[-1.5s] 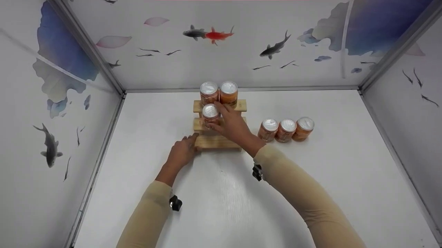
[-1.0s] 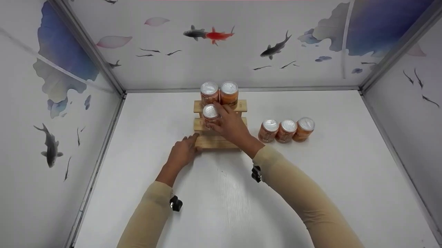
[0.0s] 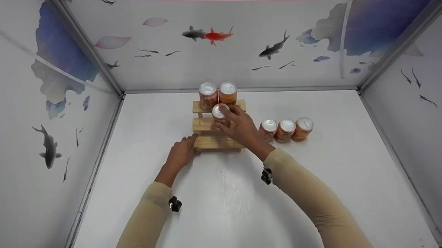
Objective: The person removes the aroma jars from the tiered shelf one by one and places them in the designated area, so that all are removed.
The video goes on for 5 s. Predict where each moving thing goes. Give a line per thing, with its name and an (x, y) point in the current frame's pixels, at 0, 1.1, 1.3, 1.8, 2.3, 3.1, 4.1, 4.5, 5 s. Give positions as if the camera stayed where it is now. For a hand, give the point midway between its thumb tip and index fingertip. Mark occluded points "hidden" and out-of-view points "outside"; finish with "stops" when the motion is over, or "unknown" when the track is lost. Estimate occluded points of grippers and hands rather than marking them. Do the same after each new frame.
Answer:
orange aroma jar with silver lid: (220, 115) (247, 124) (251, 125) (258, 131) (261, 139) (268, 145) (269, 146) (269, 146) (265, 148)
right hand: (221, 117) (249, 125) (253, 126) (260, 132) (262, 139) (268, 146) (270, 146) (270, 144) (265, 128)

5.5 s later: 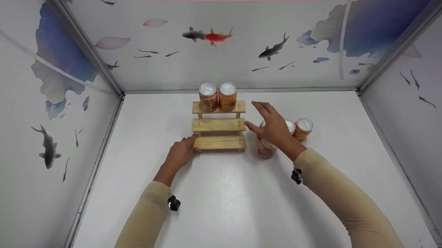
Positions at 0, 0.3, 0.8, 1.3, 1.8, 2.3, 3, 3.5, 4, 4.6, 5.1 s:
orange aroma jar with silver lid: (228, 96) (228, 96) (228, 96) (228, 96) (228, 96) (227, 95) (231, 96) (238, 99) (247, 105) (258, 108) (268, 113)
right hand: (251, 113) (243, 107) (235, 100) (232, 96) (232, 95) (230, 93) (231, 95) (238, 98) (247, 104) (257, 108) (269, 112)

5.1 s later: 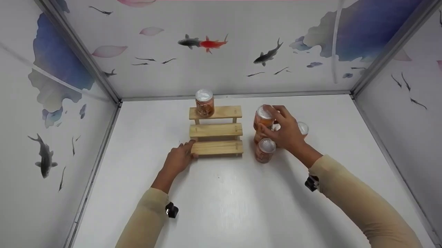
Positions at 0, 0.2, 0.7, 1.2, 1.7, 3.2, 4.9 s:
orange aroma jar with silver lid: (264, 118) (269, 120) (280, 126) (288, 133) (291, 139) (285, 151) (282, 145)
right hand: (265, 117) (269, 119) (278, 125) (287, 132) (290, 138) (284, 149) (270, 125)

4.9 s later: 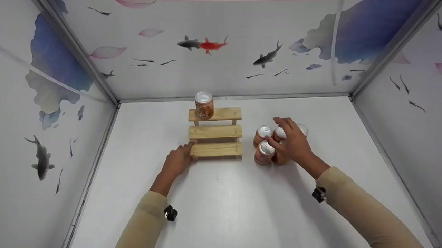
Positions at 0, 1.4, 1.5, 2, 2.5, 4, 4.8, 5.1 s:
orange aroma jar with silver lid: (204, 105) (204, 105) (204, 105) (204, 105) (204, 104) (205, 104) (212, 104) (220, 105)
right hand: (270, 127) (224, 111) (222, 111) (214, 110) (209, 109) (206, 104) (214, 104) (222, 105)

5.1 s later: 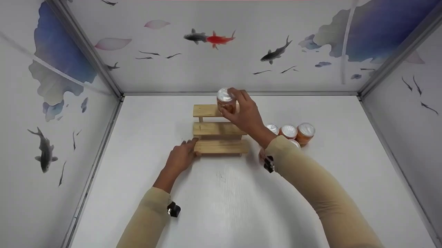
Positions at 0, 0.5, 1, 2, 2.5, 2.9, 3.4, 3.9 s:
orange aroma jar with silver lid: (226, 101) (243, 104) (257, 111) (285, 121) (299, 129) (307, 133) (315, 137) hidden
right hand: (228, 101) (245, 104) (258, 110) (288, 121) (301, 128) (309, 132) (317, 136) unknown

